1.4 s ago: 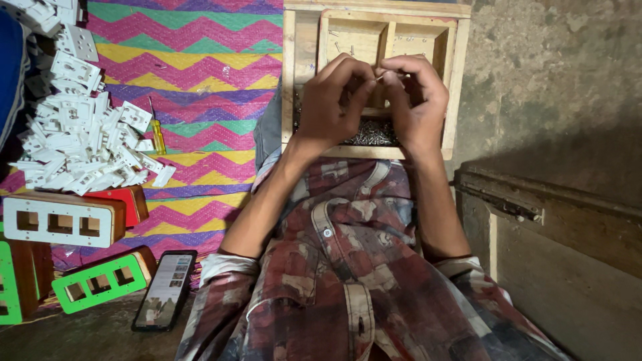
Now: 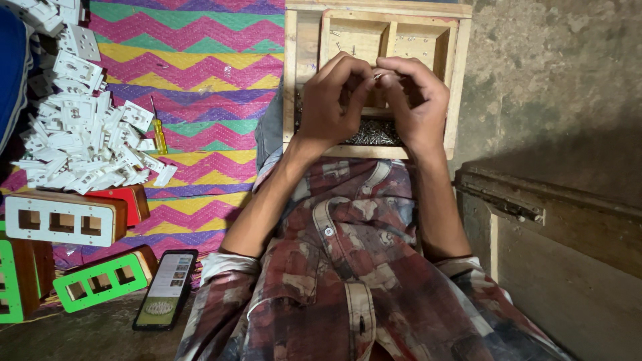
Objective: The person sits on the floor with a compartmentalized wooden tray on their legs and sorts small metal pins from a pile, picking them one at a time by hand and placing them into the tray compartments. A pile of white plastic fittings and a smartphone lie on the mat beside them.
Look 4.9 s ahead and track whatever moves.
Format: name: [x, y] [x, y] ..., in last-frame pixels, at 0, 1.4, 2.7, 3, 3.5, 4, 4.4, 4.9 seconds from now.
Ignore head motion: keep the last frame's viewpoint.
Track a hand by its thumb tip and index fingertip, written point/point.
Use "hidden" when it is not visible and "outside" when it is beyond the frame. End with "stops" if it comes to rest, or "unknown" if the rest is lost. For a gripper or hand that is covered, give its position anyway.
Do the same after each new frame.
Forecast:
left hand: [370, 79]/[366, 74] [370, 79]/[367, 76] [371, 80]/[369, 78] [372, 78]/[368, 77] [372, 79]/[368, 78] [372, 79]/[368, 77] [367, 79]/[364, 80] [368, 72]/[357, 88]
right hand: [384, 80]/[382, 64] [381, 79]/[378, 64] [386, 75]/[382, 60] [385, 77]/[383, 60] [383, 78]/[380, 62] [387, 77]/[381, 62] [383, 85]/[378, 76] [380, 86]/[378, 79]

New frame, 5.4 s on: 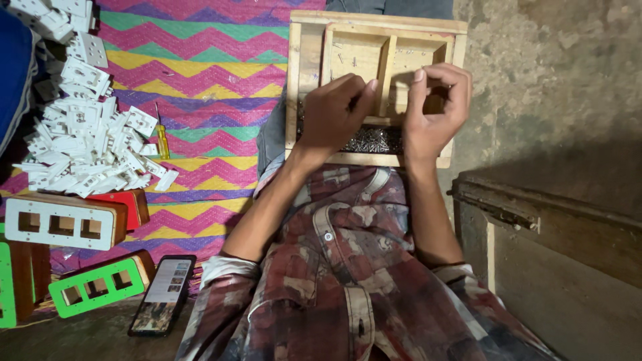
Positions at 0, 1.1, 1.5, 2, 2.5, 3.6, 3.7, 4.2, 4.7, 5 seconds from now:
left hand: [373, 83]/[357, 100] [372, 80]/[355, 95] [372, 80]/[353, 96] [372, 81]/[354, 96] [378, 86]/[379, 77] [366, 90]/[368, 83] [365, 90]/[368, 84] [364, 88]/[364, 83] stops
right hand: [419, 72]/[425, 75] [347, 154]/[355, 142] [359, 143]/[362, 135] [369, 137]/[370, 125] [388, 82]/[388, 78] [383, 92]/[380, 85] [379, 91]/[379, 81] [377, 90]/[377, 80] [380, 88]/[378, 76] [378, 87]/[375, 73]

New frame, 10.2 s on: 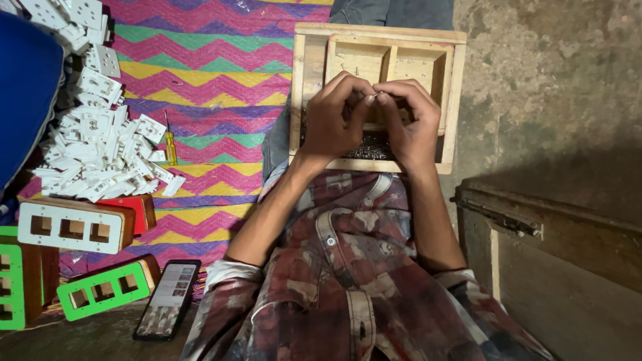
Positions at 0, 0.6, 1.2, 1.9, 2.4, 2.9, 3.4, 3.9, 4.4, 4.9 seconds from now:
small metal pin: [377, 94] [374, 99] [392, 92] hidden hidden hidden hidden hidden hidden hidden
left hand: [369, 96]/[368, 92] [367, 91]/[363, 98] [373, 91]/[360, 105] [374, 89]/[360, 106] stops
right hand: [381, 97]/[380, 87] [379, 102]/[378, 95] [404, 87]/[407, 83] [442, 83]/[444, 76] [369, 159]/[375, 149] [364, 164]/[383, 157] [369, 162]/[378, 156] [373, 159]/[376, 153] [381, 158]/[376, 153] [375, 161]/[373, 153]

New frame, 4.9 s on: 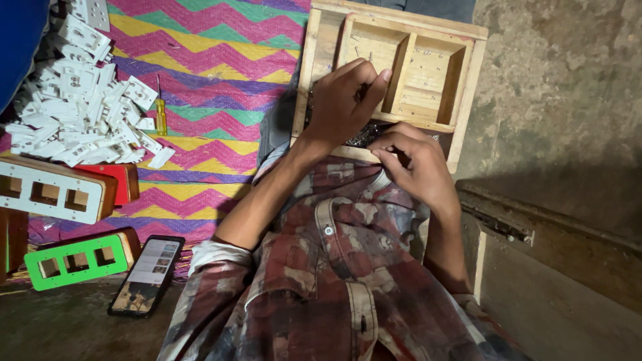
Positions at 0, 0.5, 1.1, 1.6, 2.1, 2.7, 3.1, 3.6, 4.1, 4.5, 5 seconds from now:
small metal pin: hidden hidden hidden [402, 84] [398, 83] [397, 82] [398, 82] [392, 84] [382, 83] [380, 83] [378, 86]
left hand: [387, 73]/[367, 89] [386, 73]/[367, 89] [385, 75]/[366, 91] [399, 88]/[399, 77] [389, 87]/[394, 73] [387, 77]/[382, 69] [388, 85]/[394, 75] [378, 84]/[388, 80] [370, 82]/[378, 77] [371, 83]/[375, 78] [374, 81]/[362, 94]
right hand: [376, 153]/[375, 144] [373, 146]/[372, 138] [379, 136]/[379, 129] [406, 88]/[410, 84] [405, 81]/[409, 78] [395, 89]/[401, 77] [402, 83]/[407, 80] [399, 86]/[402, 84] [386, 90]/[388, 81] [387, 89]/[386, 80] [383, 91]/[384, 85]

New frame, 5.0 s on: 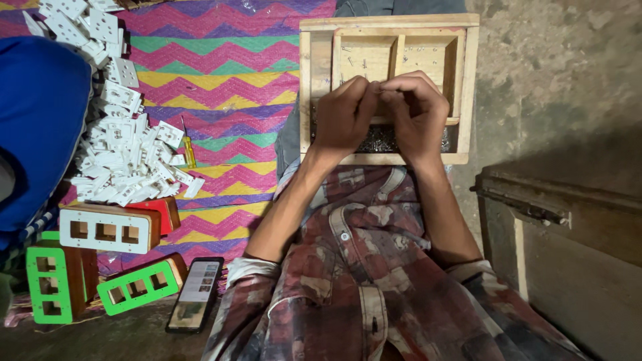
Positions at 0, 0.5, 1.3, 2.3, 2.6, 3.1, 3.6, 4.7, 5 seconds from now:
left hand: [375, 85]/[366, 99] [374, 84]/[372, 89] [372, 82]/[373, 87] [370, 82]/[371, 87] [370, 82]/[371, 87] [371, 82]/[372, 86] [371, 83]/[372, 87] [375, 82]/[369, 96] [376, 84]/[371, 89]
right hand: [386, 93]/[386, 87] [387, 88]/[387, 79] [386, 85]/[381, 73] [384, 87]/[380, 77] [384, 87]/[380, 79] [382, 88]/[379, 78] [384, 86]/[381, 77] [387, 91]/[385, 86] [389, 90]/[387, 87]

